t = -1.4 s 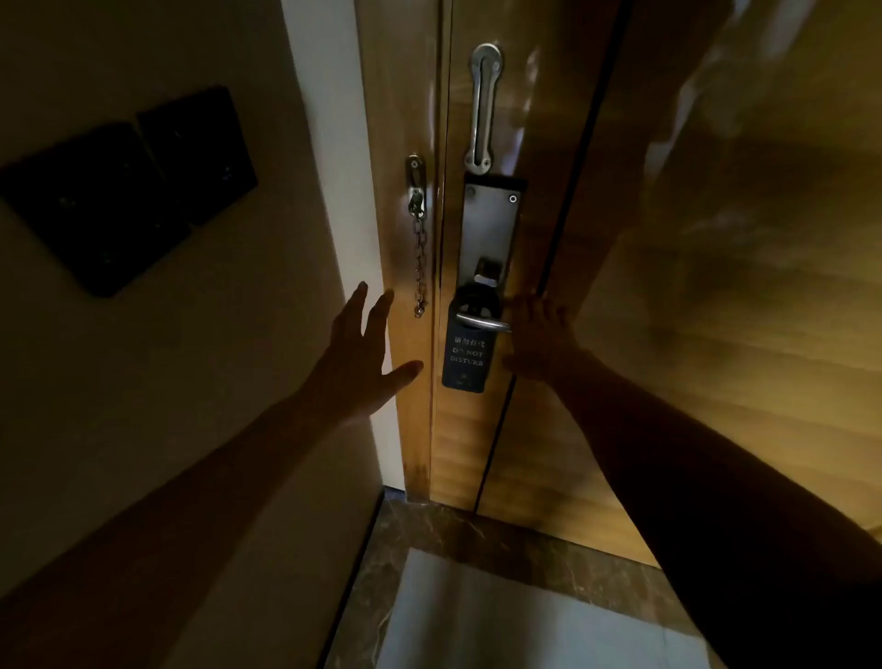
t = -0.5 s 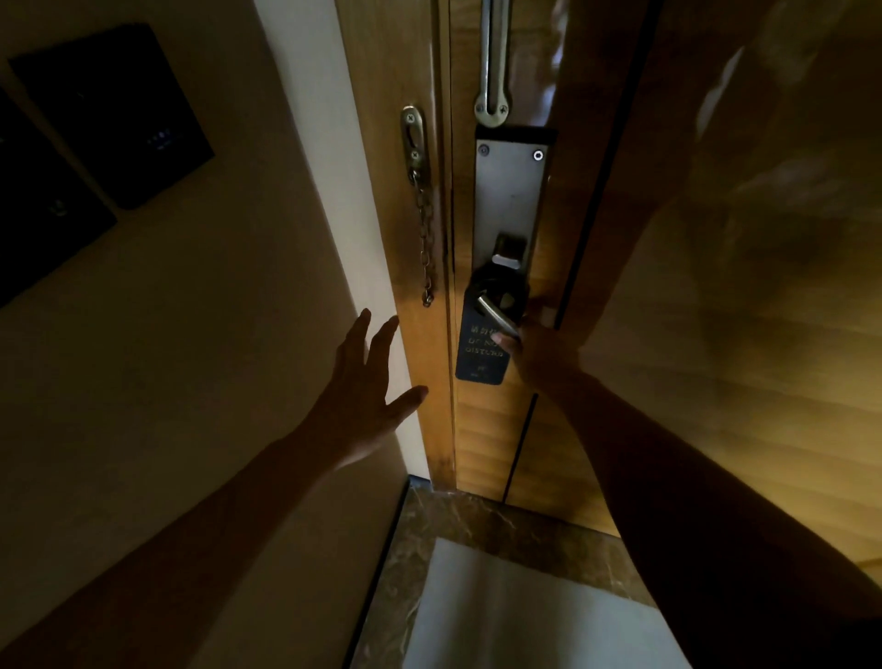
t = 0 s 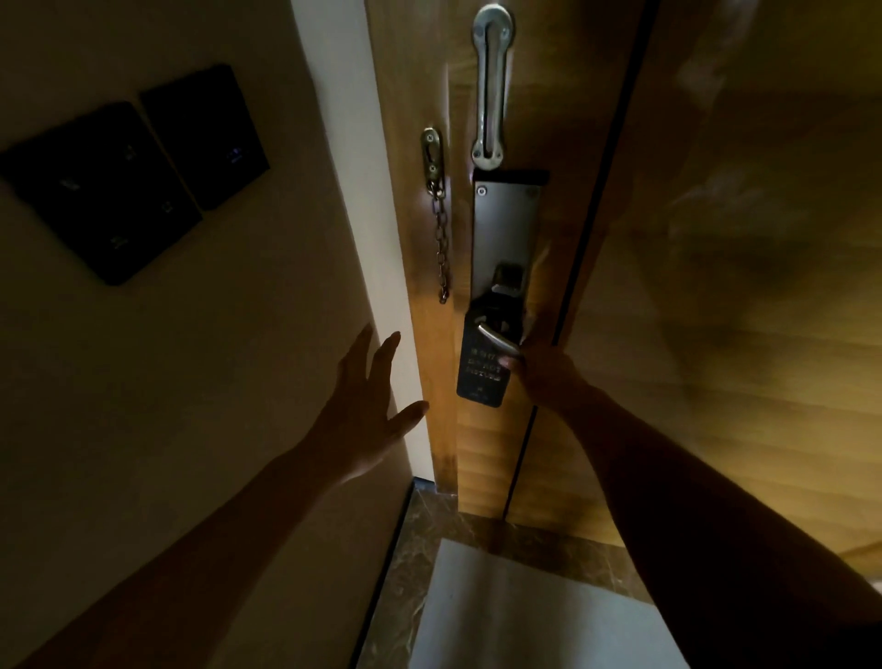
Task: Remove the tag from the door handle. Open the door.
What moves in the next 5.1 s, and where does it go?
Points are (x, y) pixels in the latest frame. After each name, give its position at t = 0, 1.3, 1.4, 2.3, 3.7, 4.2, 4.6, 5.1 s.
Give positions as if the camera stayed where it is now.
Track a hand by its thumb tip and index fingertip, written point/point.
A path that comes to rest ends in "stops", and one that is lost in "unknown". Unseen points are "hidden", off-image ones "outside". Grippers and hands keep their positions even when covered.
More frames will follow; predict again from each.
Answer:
black do-not-disturb tag: (485, 359) (485, 359) (485, 359) outside outside outside outside outside
wooden door with lever handles: (661, 297) (849, 398) (849, 398) (849, 398) (849, 398) (849, 398) (849, 398) (877, 427)
left hand: (430, 400)/(397, 326) outside outside outside outside outside outside outside
right hand: (506, 357)/(526, 349) (580, 665)/(610, 546) outside/(617, 575) outside outside outside outside outside

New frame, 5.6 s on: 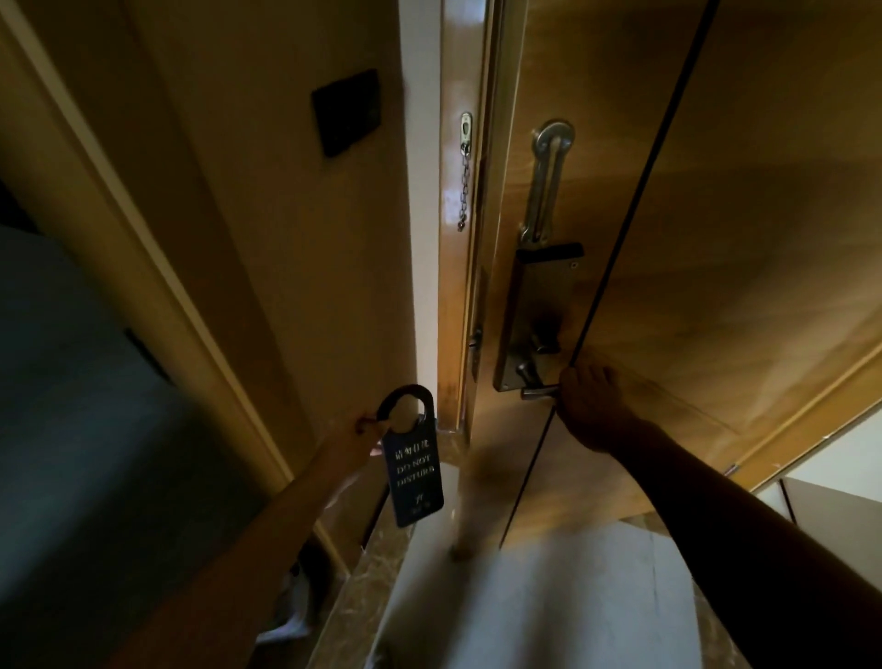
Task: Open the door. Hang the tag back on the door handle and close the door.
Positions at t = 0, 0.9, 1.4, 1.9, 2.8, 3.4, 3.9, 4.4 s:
black do-not-disturb tag: (412, 459) (458, 396) (537, 407) (642, 480) outside outside outside outside
wooden door with lever handles: (661, 290) (673, 348) (779, 390) outside outside outside outside outside
left hand: (386, 419)/(391, 424) (443, 343)/(452, 341) (545, 336)/(555, 342) (670, 401)/(683, 417) outside outside outside outside
right hand: (559, 394)/(567, 377) (622, 482)/(625, 468) (732, 590)/(713, 545) outside/(848, 647) outside unknown

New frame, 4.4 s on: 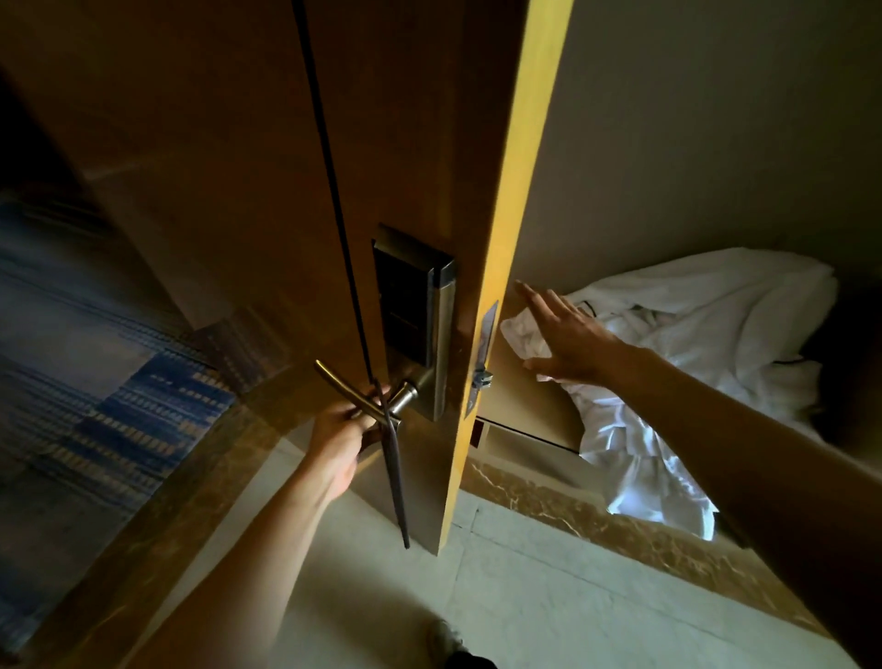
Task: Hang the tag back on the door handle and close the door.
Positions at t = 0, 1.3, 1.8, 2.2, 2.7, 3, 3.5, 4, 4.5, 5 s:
black do-not-disturb tag: (394, 469) (408, 415) (408, 415) (408, 415) (408, 415) (408, 415) (408, 415) hidden hidden hidden
wooden door with lever handles: (331, 234) hidden hidden hidden (230, 267) (92, 301) outside outside outside outside
left hand: (378, 405)/(389, 397) (319, 424)/(288, 387) (278, 438)/(221, 393) (229, 454)/(168, 418) (81, 512)/(32, 480) outside outside outside outside outside

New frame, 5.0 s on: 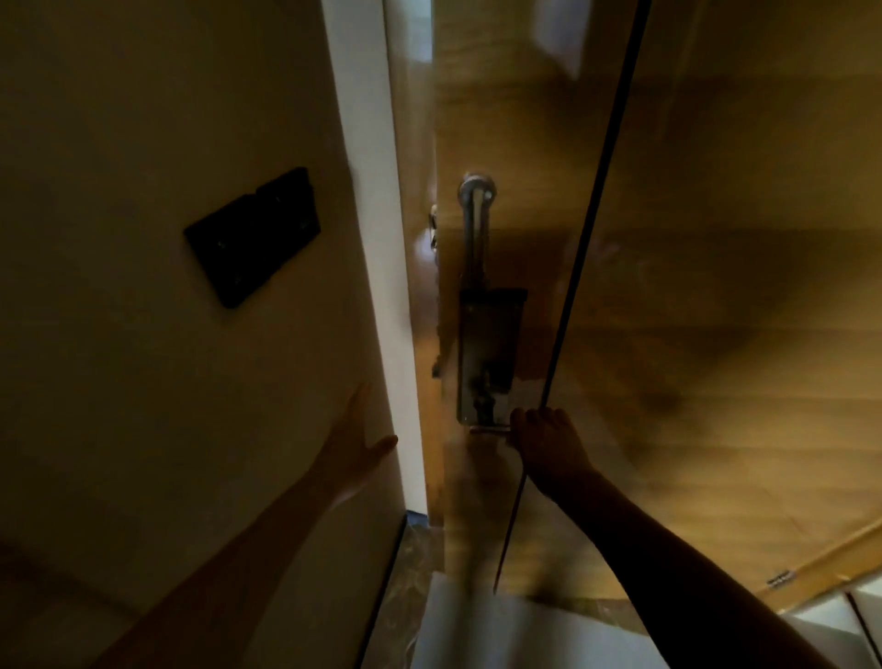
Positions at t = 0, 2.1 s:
wooden door with lever handles: (641, 317) (587, 312)
left hand: (403, 429)/(369, 372) (393, 389)/(362, 327)
right hand: (511, 434)/(516, 409) (514, 340)/(518, 315)

